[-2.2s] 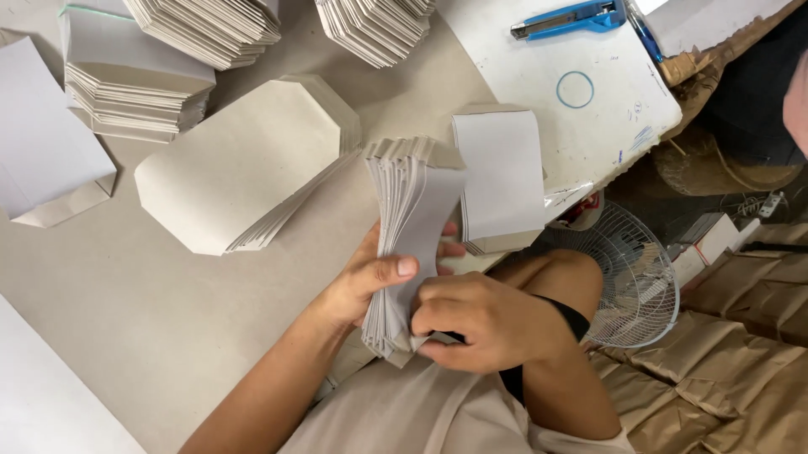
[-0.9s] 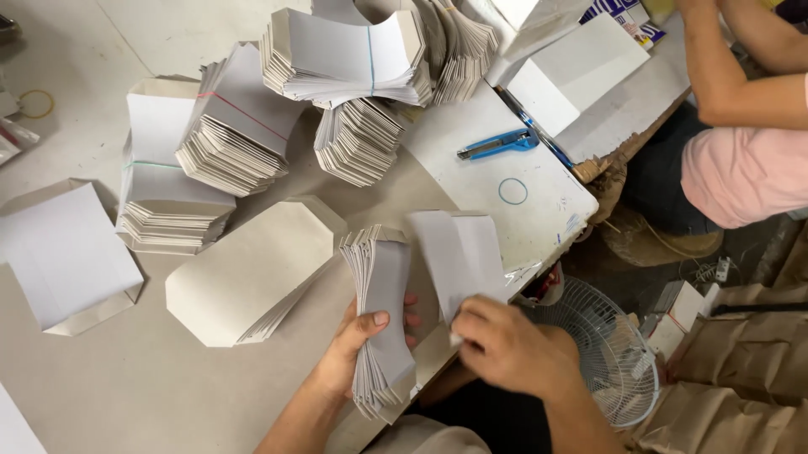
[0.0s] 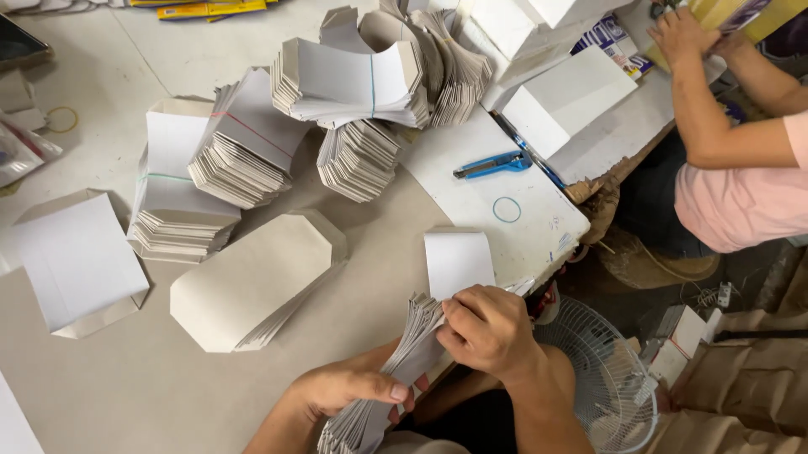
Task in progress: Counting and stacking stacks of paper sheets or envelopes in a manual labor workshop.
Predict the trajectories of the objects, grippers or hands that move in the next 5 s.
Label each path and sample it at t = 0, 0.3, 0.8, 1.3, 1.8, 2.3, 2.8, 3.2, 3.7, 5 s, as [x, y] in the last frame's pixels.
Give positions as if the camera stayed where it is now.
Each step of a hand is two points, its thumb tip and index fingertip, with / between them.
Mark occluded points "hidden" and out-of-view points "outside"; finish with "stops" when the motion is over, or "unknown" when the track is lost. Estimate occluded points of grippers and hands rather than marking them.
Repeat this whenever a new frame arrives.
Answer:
stack of white and grey card blanks: [389, 376] [377, 346] [376, 332] [402, 363] [404, 360] [382, 343] [399, 354] [410, 398] [395, 339] [375, 389]
thin pile of white card blanks: [458, 265] [460, 280] [495, 284] [495, 284] [495, 284] [483, 302] [472, 280] [472, 280] [472, 280] [463, 277]
left hand: [400, 394]/[428, 341] [385, 341]/[407, 320] [373, 321]/[404, 306] [398, 384]/[432, 350] [403, 369]/[428, 345] [374, 318]/[412, 313] [387, 340]/[428, 322] [420, 400]/[438, 382] [385, 372]/[422, 353] [370, 388]/[423, 374]
right hand: [448, 310]/[451, 306] [458, 360]/[451, 315] [428, 382]/[435, 372] [456, 322]/[446, 291] [452, 309]/[453, 295] [477, 363]/[469, 347] [431, 433]/[430, 418] [468, 338]/[460, 310] [471, 304]/[480, 261] [460, 346]/[459, 328]

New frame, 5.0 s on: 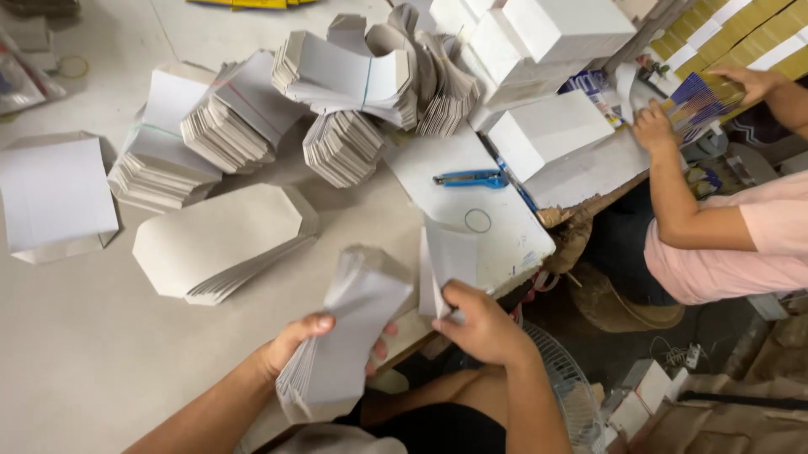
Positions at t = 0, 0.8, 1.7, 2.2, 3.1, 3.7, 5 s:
stack of white and grey card blanks: [343, 334] [356, 353] [355, 344] [389, 355] [429, 356] [285, 372] [246, 407]
electric fan with wire grille: [558, 393] [558, 393] [558, 393] [558, 393] [558, 393] [550, 397] [570, 342]
left hand: [336, 323]/[393, 336] [345, 339]/[393, 327] [348, 317]/[396, 331] [379, 340]/[410, 319] [436, 379]/[436, 352] [274, 334]/[291, 354] outside
right hand: [436, 327]/[438, 311] [405, 344]/[401, 300] [451, 341]/[442, 314] [423, 440]/[429, 428] [543, 375]/[566, 339] [574, 405]/[558, 370] [621, 368]/[611, 343]

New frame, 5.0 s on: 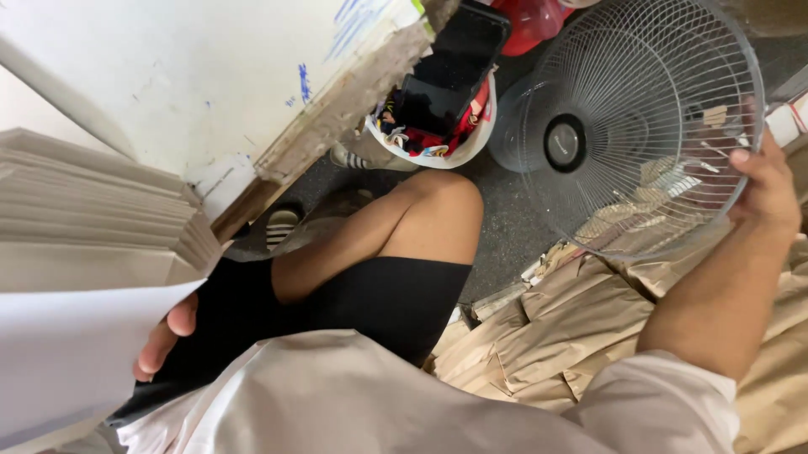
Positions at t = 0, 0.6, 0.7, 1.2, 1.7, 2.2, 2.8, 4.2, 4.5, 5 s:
stack of white and grey card blanks: [88, 290] [157, 286] [199, 287] [149, 276] [69, 197] outside outside outside outside outside
electric fan with wire grille: [638, 129] [652, 162] [662, 153] [615, 168] [466, 358] stops
left hand: outside/[99, 395] outside/[161, 351] outside/[198, 352] outside/[134, 298] outside/[74, 190] outside/[34, 204] outside/[104, 231] outside outside outside
right hand: [740, 163]/[743, 114] [771, 179]/[797, 147] [796, 168]/outside [735, 173]/[766, 152] [596, 172]/[655, 164] [463, 183]/[453, 184] [477, 172]/[478, 166] outside [63, 339]/outside outside

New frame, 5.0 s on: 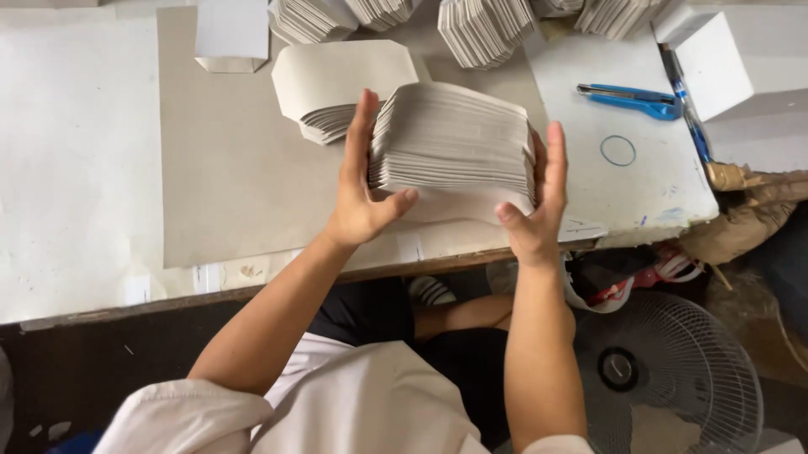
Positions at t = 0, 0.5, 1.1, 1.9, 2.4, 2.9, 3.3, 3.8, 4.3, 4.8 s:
stack of white and grey card blanks: [452, 154] [443, 154] [462, 223] [453, 175] [442, 168] [442, 190] [495, 153] [475, 138] [494, 134] [494, 134]
stack of beige card blanks: [341, 86] [341, 86] [341, 86] [341, 86] [341, 86] [341, 86] [341, 86] [347, 130] [335, 143] [315, 172]
left hand: [410, 203]/[372, 102] [391, 194]/[360, 99] [440, 225]/[436, 184] [407, 186]/[398, 108] [409, 175]/[379, 113] [399, 144]/[382, 154] [307, 66]/[294, 39] [330, 147]/[316, 107] [292, 182]/[288, 134] [284, 245]/[255, 148]
right hand: [502, 209]/[545, 128] [488, 199]/[541, 122] [549, 182]/[498, 175] [501, 173]/[521, 115] [501, 171]/[519, 128] [550, 148]/[508, 154] [538, 119]/[549, 105] [489, 113]/[520, 75] [378, 185]/[409, 125] [359, 244]/[374, 160]

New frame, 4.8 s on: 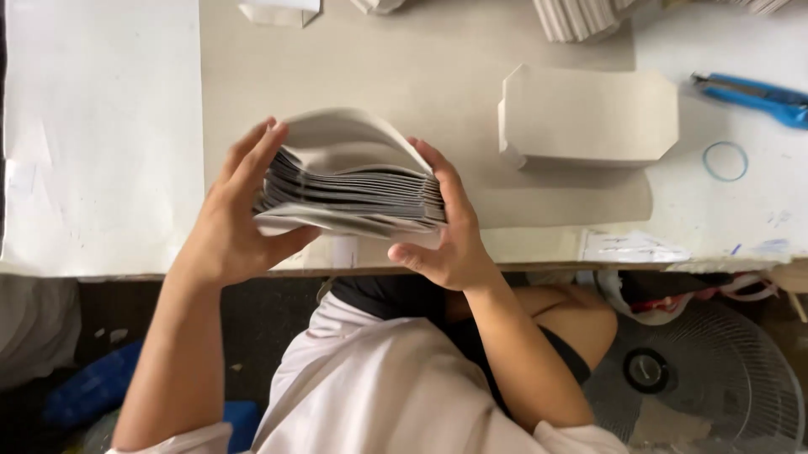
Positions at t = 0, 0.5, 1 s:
left hand: [313, 233]/[284, 123] [338, 213]/[322, 130] [310, 209]/[314, 143]
right hand: [396, 249]/[424, 146] [374, 224]/[418, 151] [406, 191]/[447, 143]

